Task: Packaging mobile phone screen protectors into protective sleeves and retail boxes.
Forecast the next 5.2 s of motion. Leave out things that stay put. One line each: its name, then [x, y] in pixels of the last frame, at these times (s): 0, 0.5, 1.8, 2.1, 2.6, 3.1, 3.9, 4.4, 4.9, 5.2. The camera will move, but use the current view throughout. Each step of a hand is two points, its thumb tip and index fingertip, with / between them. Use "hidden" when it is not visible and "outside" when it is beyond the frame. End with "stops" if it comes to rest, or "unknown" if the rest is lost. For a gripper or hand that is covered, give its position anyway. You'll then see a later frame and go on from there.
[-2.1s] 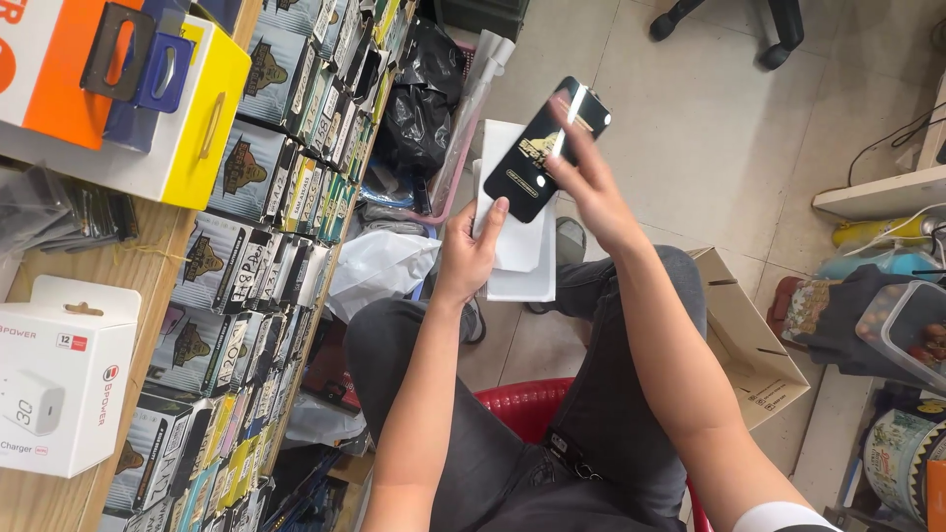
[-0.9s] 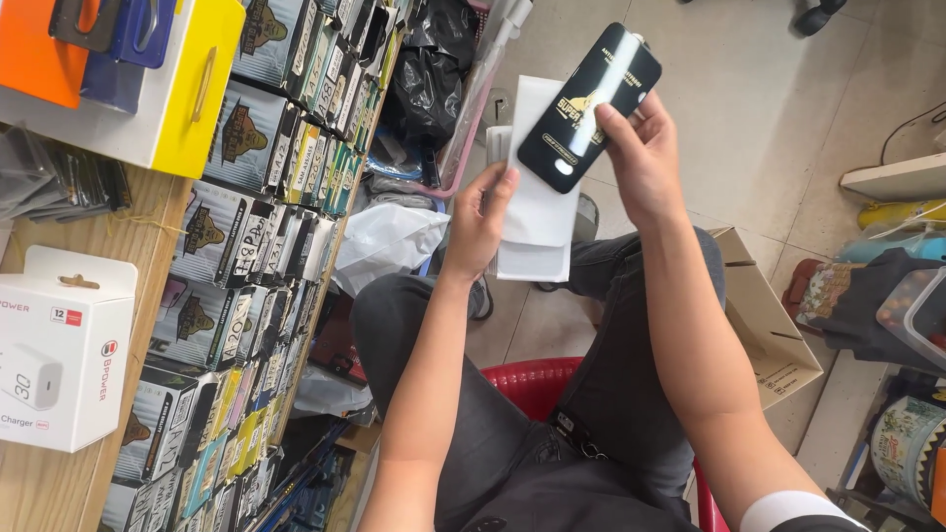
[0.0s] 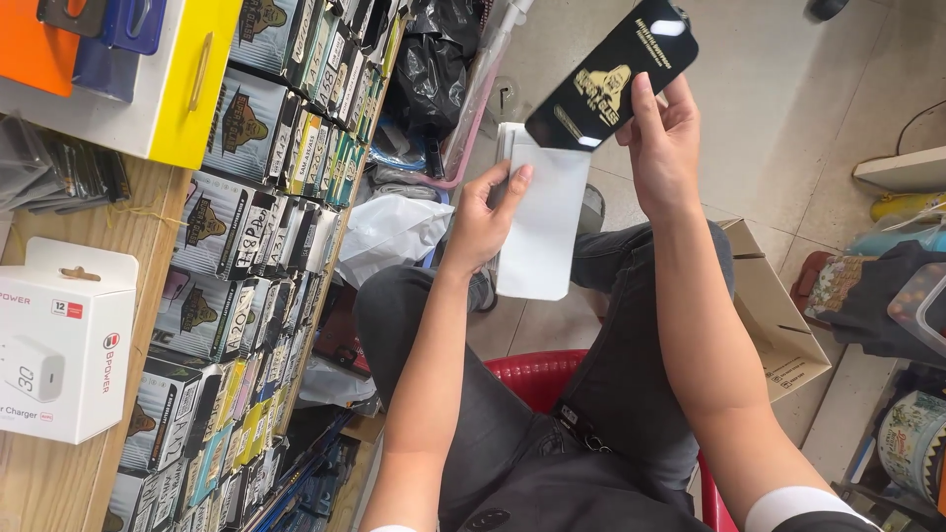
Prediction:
black screen protector with gold logo: [610, 81] [589, 104] hidden hidden hidden hidden hidden hidden hidden hidden
white translucent sleeve: [541, 217] [543, 230] [806, 238] [739, 295] [744, 298] hidden hidden hidden hidden hidden
stack of white sleeves: [508, 145] [514, 146] [550, 166] [607, 162] [619, 157] [529, 159] [529, 224] [537, 243] [535, 245] [529, 242]
white translucent sleeve: hidden hidden hidden hidden hidden hidden [532, 131] [551, 156] [548, 156] [533, 153]
black screen protector with gold logo: hidden hidden hidden hidden hidden hidden hidden hidden [601, 58] [677, 45]
left hand: [528, 175]/[537, 182] [531, 178]/[535, 197] [520, 142]/[544, 148] [579, 139]/[598, 144] [598, 135]/[612, 140] [508, 148]/[517, 125] [508, 141]/[521, 139] [535, 158]/[545, 170] [529, 160]/[540, 171] [516, 154]/[530, 157]
right hand: [638, 78]/[627, 66] [603, 100]/[643, 33] [852, 255]/[846, 256] [759, 304]/[761, 301] [767, 316]/[785, 312] [735, 121]/[724, 123] [568, 77]/[563, 60] [581, 87]/[584, 105] [621, 54]/[614, 61] [728, 22]/[713, 22]

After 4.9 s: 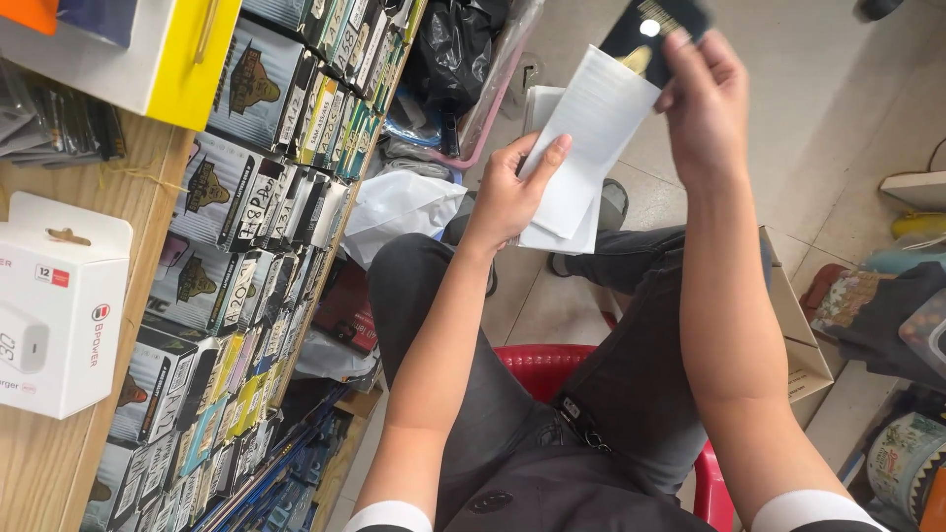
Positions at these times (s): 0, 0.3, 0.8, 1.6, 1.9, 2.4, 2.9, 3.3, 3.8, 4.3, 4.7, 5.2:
stack of white sleeves: [562, 236] [555, 232] [561, 233] [551, 210] [553, 212] [552, 208] [560, 215] [558, 215] [560, 218] [559, 216] [556, 210] [555, 209]
white translucent sleeve: [585, 142] [569, 138] [563, 176] [539, 161] [543, 161] [534, 155] [548, 167] [547, 164] [551, 170] [549, 168] [542, 161] [540, 157]
black screen protector with gold logo: [653, 38] [737, 31] [615, 76] [585, 65] [585, 65] [573, 51] [592, 65] [589, 63] [598, 69] [593, 63] [578, 57] [576, 53]
left hand: [566, 145]/[574, 158] [552, 137]/[564, 141] [557, 139]/[568, 148] [518, 122]/[534, 127] [519, 120]/[537, 117] [510, 117]/[528, 131] [527, 124]/[545, 124] [527, 119]/[541, 122] [537, 126]/[551, 134] [530, 125]/[544, 133] [517, 120]/[533, 123] [514, 119]/[529, 134]
right hand: [677, 35]/[667, 43] [799, 9]/[781, 8] [660, 39]/[678, 19] [590, 121]/[555, 92] [620, 73]/[621, 11] [574, 147]/[537, 136] [611, 73]/[623, 6] [583, 101]/[547, 78] [589, 88]/[597, 17] [582, 95]/[556, 65] [584, 94]/[583, 30] [607, 82]/[578, 65]

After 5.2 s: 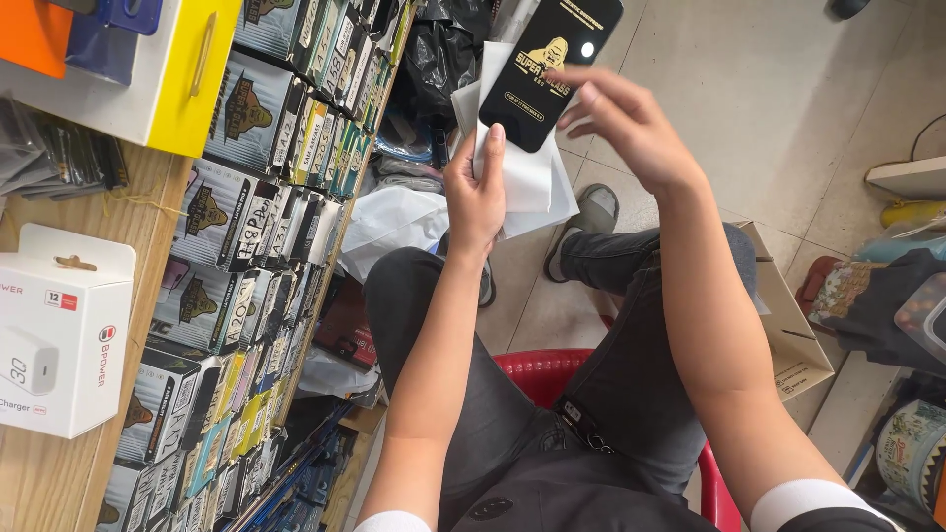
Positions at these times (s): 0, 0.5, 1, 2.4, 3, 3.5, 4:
white translucent sleeve: [523, 167] [522, 168] [533, 177] [516, 166] [542, 176] stops
black screen protector with gold logo: [550, 68] [549, 68] [569, 78] [534, 64] [577, 79] [575, 77] [585, 80]
left hand: [496, 132]/[511, 145] [495, 132]/[508, 147] [511, 136]/[527, 137] [485, 131]/[502, 131] [520, 138]/[535, 142] [517, 135]/[529, 136] [528, 140]/[539, 146]
right hand: [581, 93]/[553, 78] [551, 143]/[531, 81] [603, 70]/[590, 25] [545, 170]/[505, 154] [601, 65]/[622, 1] [553, 133]/[523, 100] [597, 66]/[598, 50]

